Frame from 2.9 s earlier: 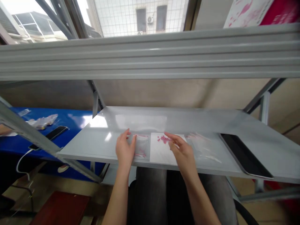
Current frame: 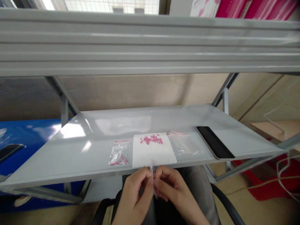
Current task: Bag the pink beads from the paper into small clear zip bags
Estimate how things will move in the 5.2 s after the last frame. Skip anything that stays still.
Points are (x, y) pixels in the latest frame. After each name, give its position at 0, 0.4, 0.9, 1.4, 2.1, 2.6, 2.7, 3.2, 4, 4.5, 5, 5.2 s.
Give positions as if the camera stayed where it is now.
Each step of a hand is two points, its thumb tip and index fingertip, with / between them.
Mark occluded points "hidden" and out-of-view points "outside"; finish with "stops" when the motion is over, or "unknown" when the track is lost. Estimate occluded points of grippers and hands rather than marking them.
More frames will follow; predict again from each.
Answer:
small clear zip bag: (154, 181) (157, 181) (156, 181) (151, 170) (147, 167) stops
left hand: (153, 177)/(153, 193) (152, 183)/(146, 190) (158, 194)/(156, 165) (155, 173)/(150, 159) (153, 165)/(146, 156) stops
right hand: (151, 180)/(156, 189) (161, 183)/(166, 192) (162, 180)/(167, 189) (168, 158)/(169, 171) (164, 143)/(162, 145) (151, 156)/(150, 158) (155, 151)/(153, 153) (161, 144)/(160, 144) (157, 148)/(156, 150) (162, 140)/(163, 141) (152, 152)/(152, 153) (166, 136)/(163, 136)

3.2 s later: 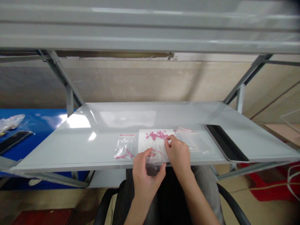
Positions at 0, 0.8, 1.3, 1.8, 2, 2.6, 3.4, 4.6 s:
right hand: (168, 141)/(167, 141) (165, 145)/(164, 147) (170, 136)/(170, 138) (160, 150)/(160, 150) (174, 133)/(171, 133) (166, 129)/(164, 132) (166, 140)/(164, 142) (168, 131)/(166, 132)

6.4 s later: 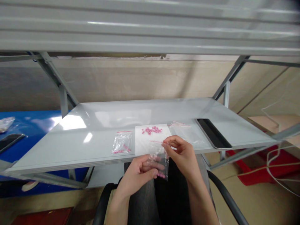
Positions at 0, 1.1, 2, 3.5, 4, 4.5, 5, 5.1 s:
small clear zip bag: (158, 161) (152, 163) (155, 163) (153, 164) (151, 164) (136, 163) (122, 142) (123, 141)
left hand: (160, 169)/(161, 160) (149, 161)/(147, 169) (150, 161)/(150, 168) (150, 162)/(149, 169) (145, 161)/(146, 165) (129, 157)/(131, 161) (116, 130)/(118, 133) (116, 130)/(117, 130)
right hand: (162, 144)/(164, 144) (156, 166)/(151, 154) (158, 162)/(154, 151) (155, 162)/(152, 153) (155, 158)/(155, 150) (144, 154)/(141, 149) (128, 130)/(123, 128) (131, 130)/(126, 128)

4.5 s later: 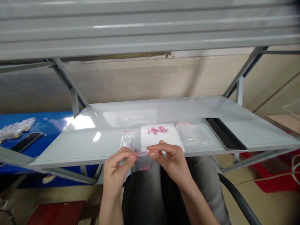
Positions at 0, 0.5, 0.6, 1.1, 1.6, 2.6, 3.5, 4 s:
small clear zip bag: (142, 162) (128, 141) stops
small clear zip bag: hidden hidden hidden hidden (207, 143) (168, 154) (168, 160) (169, 169)
left hand: (135, 156)/(137, 160) (122, 130)/(124, 132) (123, 129)/(123, 129) (148, 129)/(149, 123) (204, 142)/(206, 143) (161, 148)/(161, 146) (157, 156)/(157, 155) (172, 162)/(167, 177)
right hand: (150, 153)/(147, 149) (134, 130)/(129, 128) (136, 129)/(132, 127) (200, 135)/(195, 132) (209, 143)/(201, 137) (177, 150)/(174, 148) (171, 160)/(174, 164) (166, 175)/(175, 178)

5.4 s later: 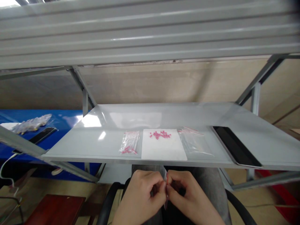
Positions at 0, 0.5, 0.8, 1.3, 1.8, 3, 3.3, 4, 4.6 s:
small clear zip bag: (165, 182) (165, 182) (164, 185) (160, 175) (159, 166) (160, 161) (161, 164) stops
left hand: (160, 185)/(162, 194) (161, 182)/(158, 193) (176, 213)/(164, 172) (176, 197)/(166, 162) (167, 170)/(162, 155) (161, 162)/(160, 154) stops
right hand: (165, 187)/(170, 196) (166, 188)/(171, 194) (168, 183)/(172, 191) (166, 171)/(172, 181) (166, 169)/(165, 165) (167, 144)/(166, 153) (174, 142)/(173, 142) (172, 135)/(170, 136) (171, 137)/(169, 137)

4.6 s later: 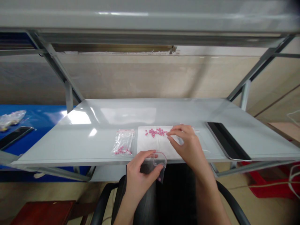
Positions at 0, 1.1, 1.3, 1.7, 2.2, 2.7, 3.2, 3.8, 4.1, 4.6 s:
right hand: (169, 136)/(166, 135) (169, 134)/(166, 133) (167, 131)/(164, 131) (167, 132)/(165, 134) (165, 145)/(163, 146) (168, 135)/(165, 136) (165, 134)/(164, 136) (161, 147)/(159, 148) (163, 140)/(161, 140) (162, 135)/(163, 137)

